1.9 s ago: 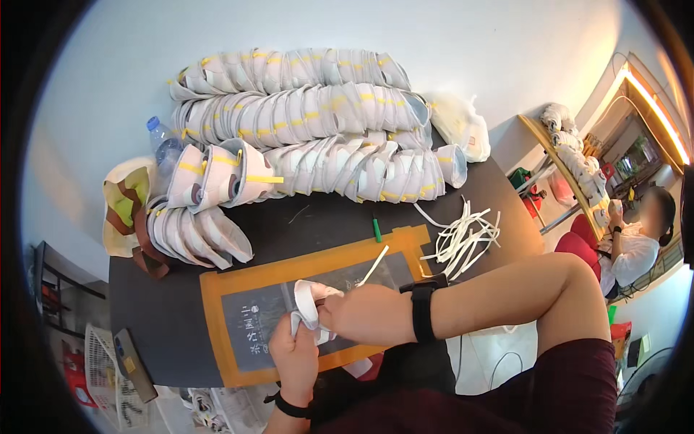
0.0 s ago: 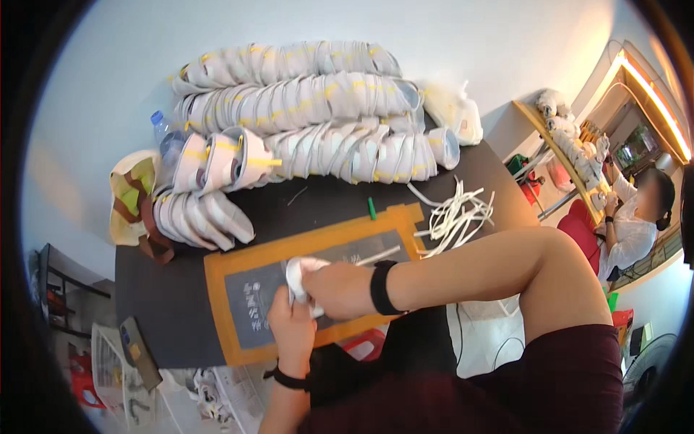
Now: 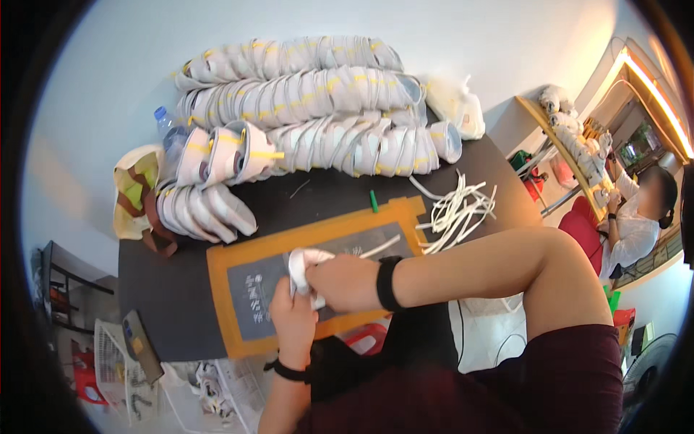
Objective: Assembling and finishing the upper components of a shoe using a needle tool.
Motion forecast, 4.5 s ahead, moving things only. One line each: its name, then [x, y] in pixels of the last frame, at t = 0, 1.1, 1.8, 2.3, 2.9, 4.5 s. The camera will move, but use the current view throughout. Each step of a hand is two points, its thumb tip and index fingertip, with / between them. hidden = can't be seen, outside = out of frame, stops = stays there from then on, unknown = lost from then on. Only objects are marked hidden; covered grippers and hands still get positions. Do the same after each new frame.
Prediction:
white and pink shoe upper: [305, 271] [304, 267] [306, 285] [354, 308] [350, 329] [366, 332]
white shoelace: [380, 248] [381, 251] [352, 296] [407, 288] [369, 290] [373, 321]
needle tool with orange and purple handle: hidden hidden [366, 336] [375, 346] [371, 347] [396, 286]
left hand: [303, 287]/[309, 289] [300, 278]/[304, 276] [294, 298]/[297, 295] [347, 357]/[360, 343] [350, 364]/[362, 359] [349, 368]/[364, 359]
right hand: [330, 297]/[318, 284] [313, 286]/[311, 277] [398, 350]/[391, 356] [370, 352]/[360, 343] [366, 349]/[367, 340] [380, 290]/[381, 284]

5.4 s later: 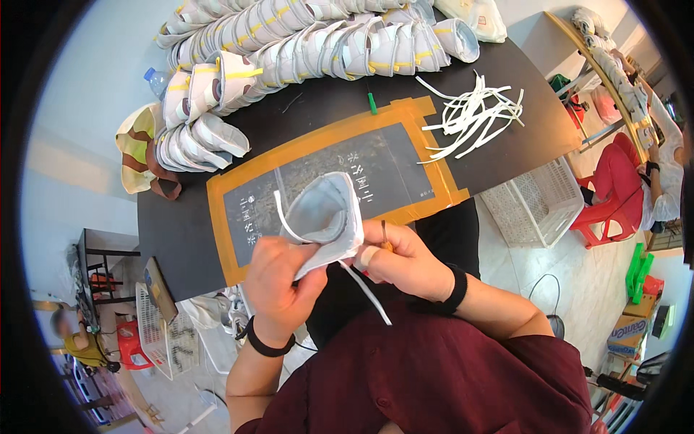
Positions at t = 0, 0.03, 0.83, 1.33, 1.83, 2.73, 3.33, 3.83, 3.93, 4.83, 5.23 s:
white and pink shoe upper: [327, 220] [328, 220] [354, 247] [327, 222] [328, 234] [324, 237] [338, 224] stops
white shoelace: [363, 288] [371, 286] [377, 311] [336, 269] [338, 242] [335, 253] [345, 245] [348, 251] [344, 250] [340, 259] [337, 252]
needle tool with orange and purple handle: [386, 241] [384, 238] [396, 219] [379, 245] [413, 221] [414, 223] [398, 251] [387, 255] [386, 256] [378, 240] [373, 241]
left hand: [317, 264]/[313, 252] [318, 264]/[314, 253] [342, 275]/[350, 259] [315, 258]/[322, 242] [307, 253]/[310, 236] [309, 271]/[297, 237] [331, 261]/[321, 232] [332, 255]/[326, 235] [330, 253]/[324, 234] [328, 257]/[326, 238] [325, 252]/[322, 234]
right hand: [360, 258]/[342, 254] [358, 254]/[341, 249] [381, 243]/[350, 234] [357, 260]/[353, 260] [383, 227]/[382, 221] [383, 230]/[377, 226] [362, 258]/[349, 251] [356, 246]/[348, 248] [358, 245]/[349, 243] [347, 245]/[339, 249] [344, 245]/[336, 247]

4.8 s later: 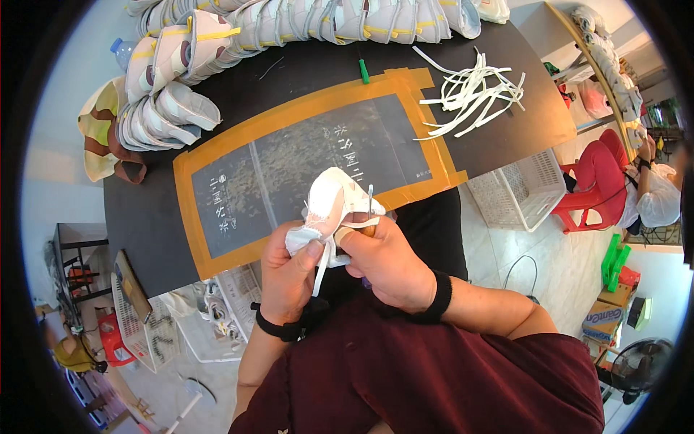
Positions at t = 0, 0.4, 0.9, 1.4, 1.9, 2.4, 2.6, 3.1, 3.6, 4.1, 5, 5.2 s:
white and pink shoe upper: [330, 213] [325, 211] [301, 213] [315, 225] [310, 224] [311, 235] [314, 229] [302, 214] [283, 222] [294, 181] [317, 216] [320, 223]
white shoelace: [327, 247] [323, 239] [298, 230] [325, 244] [326, 244] [307, 242] [307, 242] [323, 226] [298, 229] [352, 158] [349, 203] [361, 199]
needle tool with orange and purple handle: [370, 226] [364, 226] [437, 231] [418, 219] [417, 221] [437, 188] [412, 209] [384, 205] [389, 180] [367, 218] [411, 200] [405, 205]
left hand: [313, 245]/[310, 223] [310, 240]/[306, 218] [279, 237]/[267, 206] [286, 254]/[268, 216] [284, 259]/[264, 220] [282, 234]/[283, 210] [302, 227]/[304, 221] [293, 216]/[287, 212] [264, 192]/[268, 200] [326, 283]/[309, 184] [300, 234]/[304, 183] [314, 245]/[311, 190]
right hand: [335, 231]/[325, 236] [331, 230]/[322, 233] [389, 230]/[385, 212] [386, 221]/[383, 227] [384, 225]/[380, 227] [402, 186]/[394, 182] [368, 214]/[367, 208] [352, 221]/[347, 223] [357, 189]/[350, 165] [354, 154]/[320, 147] [381, 198]/[376, 189] [375, 209]/[358, 196]

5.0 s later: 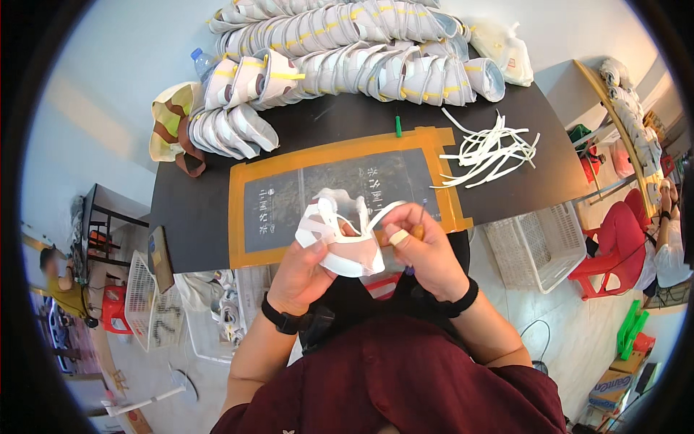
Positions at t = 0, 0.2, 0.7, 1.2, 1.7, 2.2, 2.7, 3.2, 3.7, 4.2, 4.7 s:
white and pink shoe upper: [339, 233] [341, 239] [346, 237] [341, 227] [339, 232] [335, 203] [340, 197] [342, 198] [342, 198] [347, 198] [353, 195]
white shoelace: [367, 228] [376, 226] [356, 244] [355, 239] [362, 248] [369, 215] [373, 204] [375, 207] [375, 208] [372, 199] [372, 190]
needle tool with orange and purple handle: [416, 233] [411, 236] [408, 241] [408, 245] [402, 257] [412, 218] [386, 240] [393, 237] [387, 233] [386, 220] [366, 216]
left hand: [323, 242]/[334, 208] [332, 254]/[339, 214] [338, 246]/[345, 220] [343, 242]/[343, 214] [351, 265]/[345, 230] [352, 231]/[348, 207] [355, 219]/[356, 205] [360, 223]/[359, 208] [359, 224]/[359, 207] [358, 217]/[357, 202] [357, 219]/[355, 209]
right hand: [392, 227]/[389, 221] [385, 236]/[374, 224] [375, 250]/[372, 245] [375, 249]/[373, 242] [367, 255]/[366, 250] [392, 218]/[403, 198] [388, 249]/[381, 244] [395, 253]/[381, 226] [402, 248]/[384, 220] [389, 225]/[379, 225] [376, 227]/[363, 203]

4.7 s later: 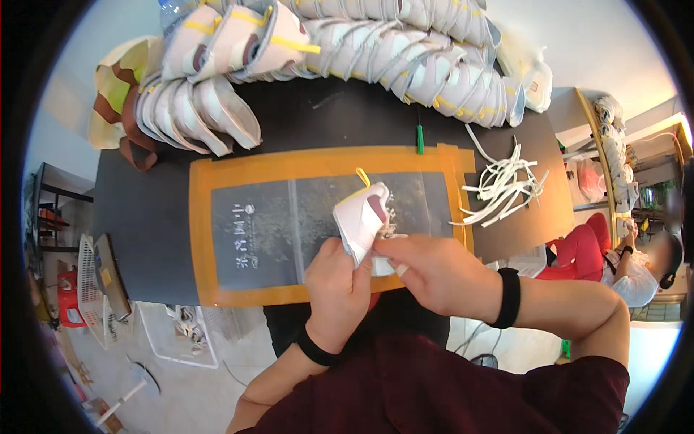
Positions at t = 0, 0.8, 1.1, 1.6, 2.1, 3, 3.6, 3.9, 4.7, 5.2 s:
white and pink shoe upper: [363, 222] [358, 217] [354, 214] [352, 227] [354, 222] [364, 274] [353, 269] [353, 270] [330, 272] [339, 257]
white shoelace: [388, 220] [384, 228] [384, 225] [388, 250] [372, 250] [377, 282] [368, 253] [360, 277] [341, 278] [357, 268]
needle tool with orange and purple handle: [384, 257] hidden hidden [396, 294] [403, 284] [417, 264] [430, 213] [434, 217] [407, 267] [389, 283]
left hand: [366, 254]/[365, 241] [361, 249]/[358, 240] [355, 248]/[355, 241] [359, 252]/[360, 229] [357, 248]/[358, 230] [355, 276]/[354, 238] [345, 267]/[341, 232] [340, 269]/[337, 234] [311, 271]/[309, 236] [344, 278]/[339, 254]
right hand: [395, 273]/[380, 240] [389, 256]/[375, 243] [377, 258]/[373, 243] [394, 276]/[389, 266] [365, 258]/[368, 245] [381, 274]/[372, 265] [413, 220]/[413, 214] [415, 223]/[408, 211] [368, 282]/[365, 270] [353, 284]/[366, 276]

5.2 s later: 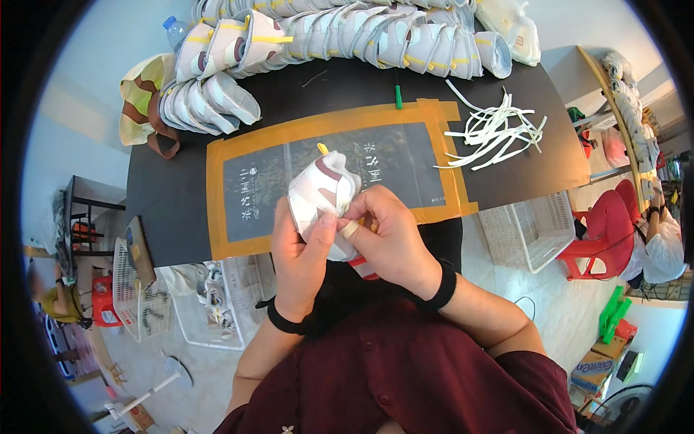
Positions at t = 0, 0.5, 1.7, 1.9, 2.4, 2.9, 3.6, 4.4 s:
white and pink shoe upper: [323, 200] [317, 192] [322, 213] [325, 213] [325, 212] [341, 180] [324, 191] [320, 202]
white shoelace: [343, 212] [334, 201] [329, 218] [333, 218] [339, 216] [363, 169] [345, 176] [347, 189]
needle tool with orange and purple handle: [374, 226] [363, 223] [389, 213] [393, 210] [404, 205] [396, 204] [381, 239] [384, 231]
left hand: [326, 216]/[322, 196] [315, 201]/[314, 180] [304, 188]/[323, 175] [305, 185]/[327, 171] [312, 179]/[332, 173] [296, 201]/[305, 190] [333, 218]/[331, 199] [341, 228]/[338, 209]
right hand: [339, 226]/[352, 219] [335, 226]/[344, 216] [353, 230]/[354, 222] [361, 229]/[354, 214] [373, 213]/[366, 205] [360, 192]/[360, 192] [359, 194]/[357, 193] [352, 212]/[354, 209]

